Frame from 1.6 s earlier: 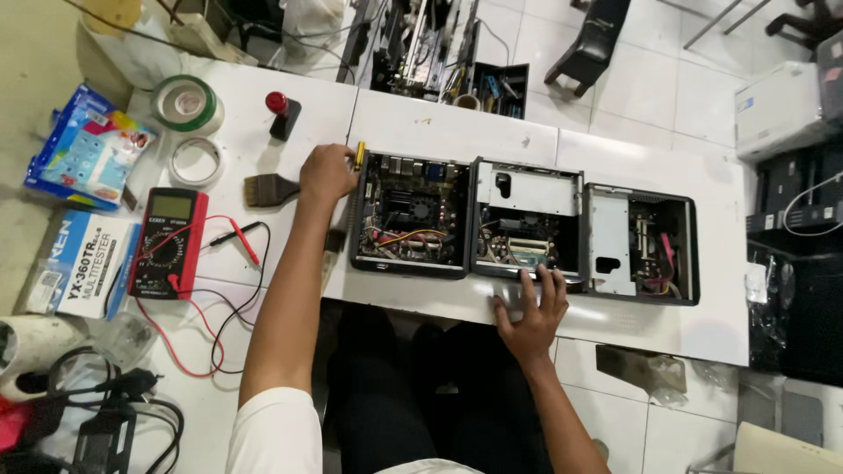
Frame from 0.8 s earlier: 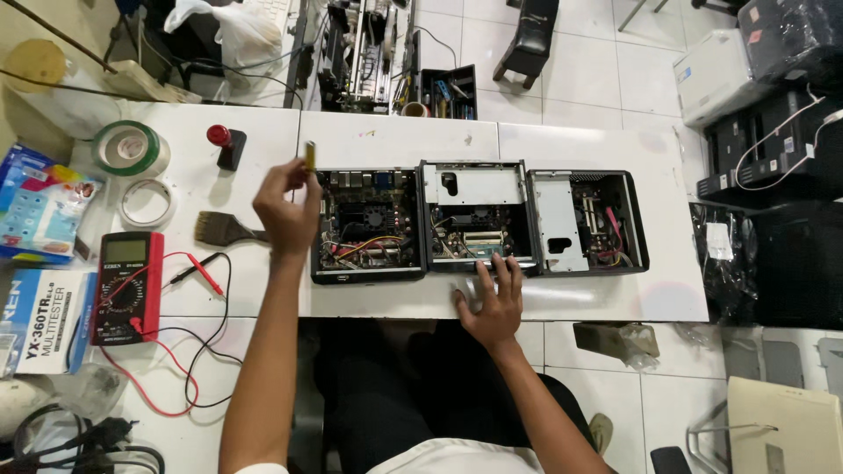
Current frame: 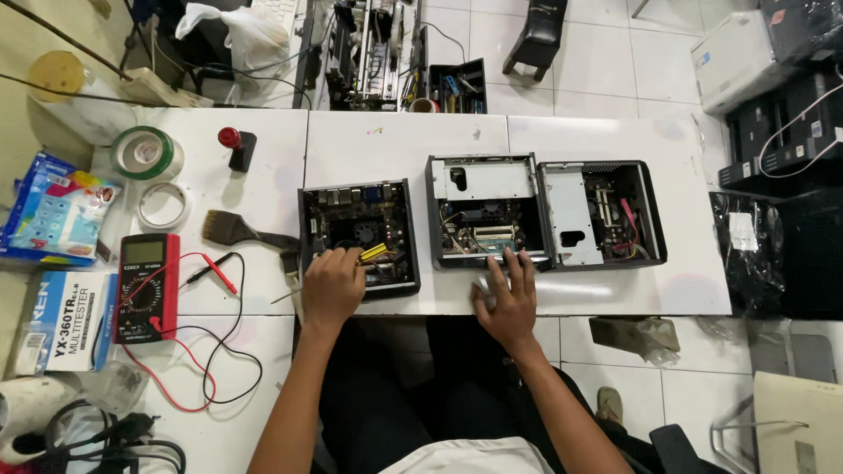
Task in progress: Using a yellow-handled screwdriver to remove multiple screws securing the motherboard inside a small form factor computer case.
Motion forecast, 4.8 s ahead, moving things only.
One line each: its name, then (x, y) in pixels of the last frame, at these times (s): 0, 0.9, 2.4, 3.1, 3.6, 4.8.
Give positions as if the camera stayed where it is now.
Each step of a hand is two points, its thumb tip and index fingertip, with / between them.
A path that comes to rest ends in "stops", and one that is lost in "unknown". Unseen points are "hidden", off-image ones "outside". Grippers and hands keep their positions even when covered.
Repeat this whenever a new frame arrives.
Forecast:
yellow-handled screwdriver: (353, 259) (389, 268) (408, 178) (396, 177) hidden hidden
left hand: (357, 267)/(359, 257) (387, 266)/(397, 250) (398, 255)/(384, 225) stops
right hand: (476, 283)/(488, 257) (409, 276)/(405, 252) (397, 172)/(409, 173) (391, 163)/(400, 165) (369, 176)/(383, 177) (409, 176)/(410, 178)

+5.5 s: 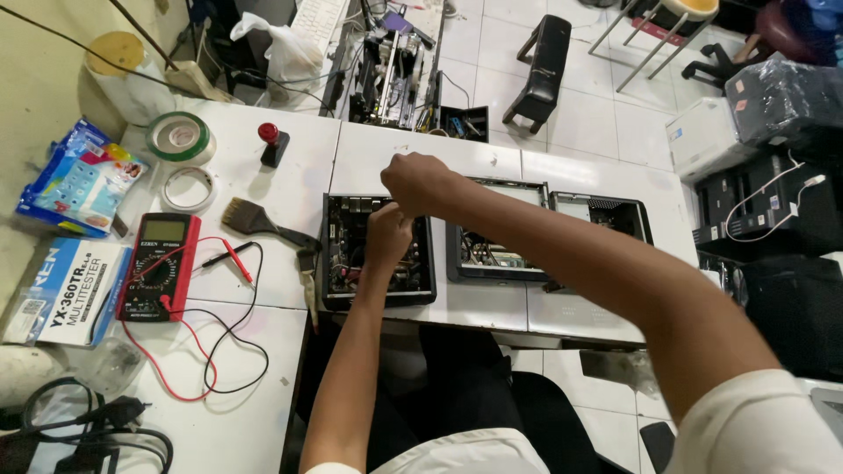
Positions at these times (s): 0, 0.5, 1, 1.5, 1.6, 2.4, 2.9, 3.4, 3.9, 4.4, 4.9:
left hand: (410, 209)/(416, 209) (426, 211)/(424, 201) (424, 206)/(422, 202) (396, 209)/(407, 188) (392, 211)/(403, 189) (394, 217)/(403, 190) (418, 210)/(417, 204) (422, 206)/(419, 205) (422, 209)/(419, 209) (407, 212)/(422, 204) (420, 212)/(419, 211)
right hand: (408, 200)/(405, 197) (432, 195)/(439, 189) (414, 187)/(418, 185) (431, 191)/(436, 190) (433, 189)/(442, 190) (426, 193)/(432, 191) (406, 179)/(418, 185) (434, 190)/(425, 189) (430, 191)/(429, 194) (433, 186)/(437, 190) (425, 193)/(436, 200)

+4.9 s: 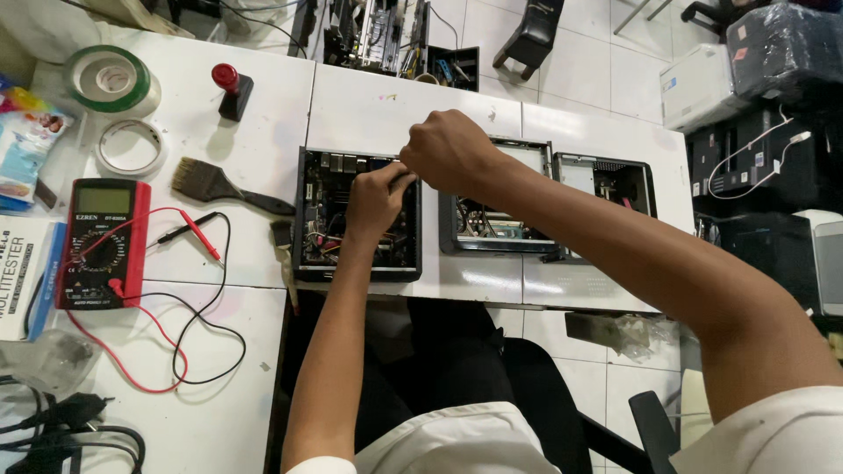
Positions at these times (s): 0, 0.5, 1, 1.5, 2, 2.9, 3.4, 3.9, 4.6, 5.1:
yellow-handled screwdriver: hidden hidden (412, 167) (416, 150) (346, 157) (347, 159) (351, 152) (345, 151) hidden hidden
open black mini computer case with exposed motherboard: (358, 215) (359, 212) (358, 214) (365, 220) (373, 221) stops
left hand: (414, 176)/(413, 174) (408, 172)/(414, 171) (410, 175)/(413, 166) (306, 167)/(306, 139) (303, 168)/(302, 141) (305, 168)/(305, 142) (305, 168)/(305, 142) (305, 168)/(306, 142) (299, 181)/(311, 171) (294, 172)/(301, 148)
right hand: (422, 155)/(434, 164) (420, 145)/(423, 154) (437, 157)/(441, 164) (420, 154)/(415, 148) (345, 160)/(341, 152) (348, 163)/(344, 155) (349, 159)/(347, 150) (345, 155)/(345, 151) (302, 162)/(306, 165) (304, 137)/(323, 142)

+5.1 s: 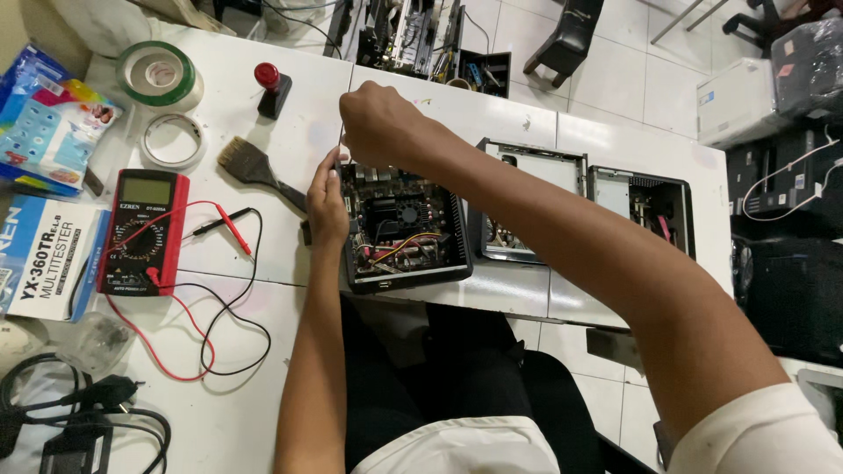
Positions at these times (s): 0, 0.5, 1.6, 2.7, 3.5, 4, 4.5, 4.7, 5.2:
yellow-handled screwdriver: hidden hidden hidden hidden (368, 139) (361, 163) hidden hidden hidden
left hand: (331, 172)/(338, 149) (335, 171)/(345, 152) (343, 179)/(343, 155) (344, 178)/(344, 154) (345, 178)/(344, 150) (347, 182)/(348, 155) stops
right hand: (345, 139)/(363, 145) (350, 154)/(343, 153) (357, 155)/(350, 151) (338, 146)/(343, 142) (372, 134)/(368, 130) (378, 164)/(367, 156) (384, 164)/(372, 153) (373, 167)/(360, 155) (362, 155)/(358, 150)

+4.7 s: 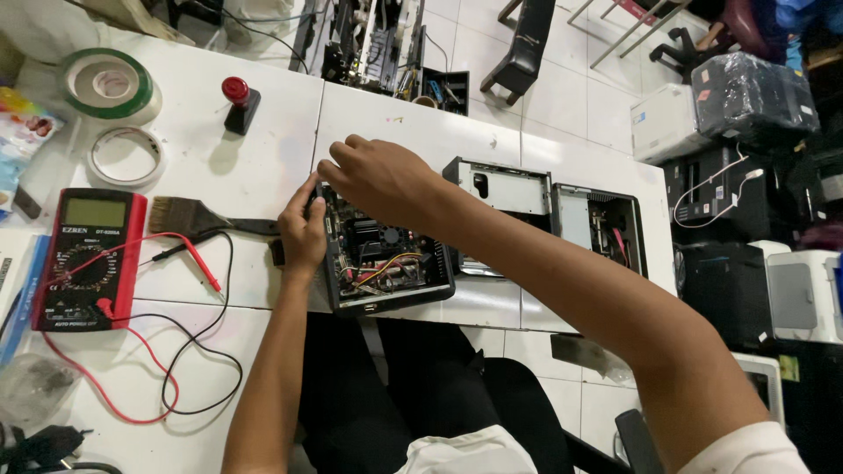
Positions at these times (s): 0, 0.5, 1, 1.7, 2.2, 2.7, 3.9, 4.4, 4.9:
yellow-handled screwdriver: hidden hidden hidden hidden (341, 169) (356, 165) (440, 169) (495, 233) (505, 232)
right hand: (349, 184)/(335, 172) (338, 171)/(333, 167) (343, 169)/(338, 167) (319, 163)/(321, 165) (353, 147)/(357, 143) (365, 165)/(362, 160) (458, 154)/(449, 161) (523, 222)/(509, 226) (527, 227)/(523, 227)

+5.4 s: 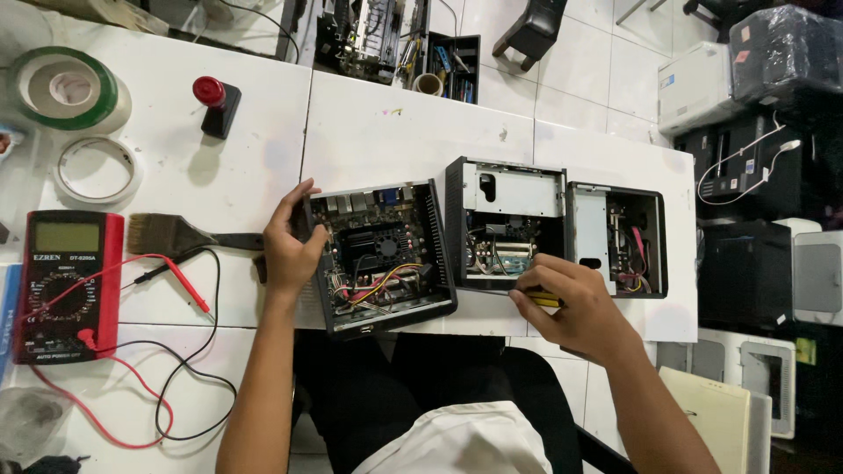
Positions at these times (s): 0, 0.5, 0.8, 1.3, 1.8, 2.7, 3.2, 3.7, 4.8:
yellow-handled screwdriver: (519, 295) (507, 289) (500, 288) (488, 285) (470, 257) (441, 313) (429, 293) hidden (435, 271)
open black mini computer case with exposed motherboard: (379, 259) (368, 257) (367, 260) (349, 260) (348, 260) (346, 269) (353, 246) (367, 229) (350, 252)
left hand: (322, 228)/(312, 181) (294, 231)/(305, 196) (283, 235)/(311, 208) (387, 247)/(393, 222) (445, 282)/(450, 257) (420, 335)/(418, 281) (416, 338)/(422, 270) (411, 328)/(400, 264) (425, 304)/(399, 262)
right hand: (514, 293)/(515, 292) (502, 287)/(501, 278) (494, 285)/(493, 279) (479, 283)/(480, 279) (451, 250)/(469, 263) (458, 321)/(456, 317) (458, 292)/(462, 295) (446, 290)/(447, 290) (469, 255)/(480, 278)

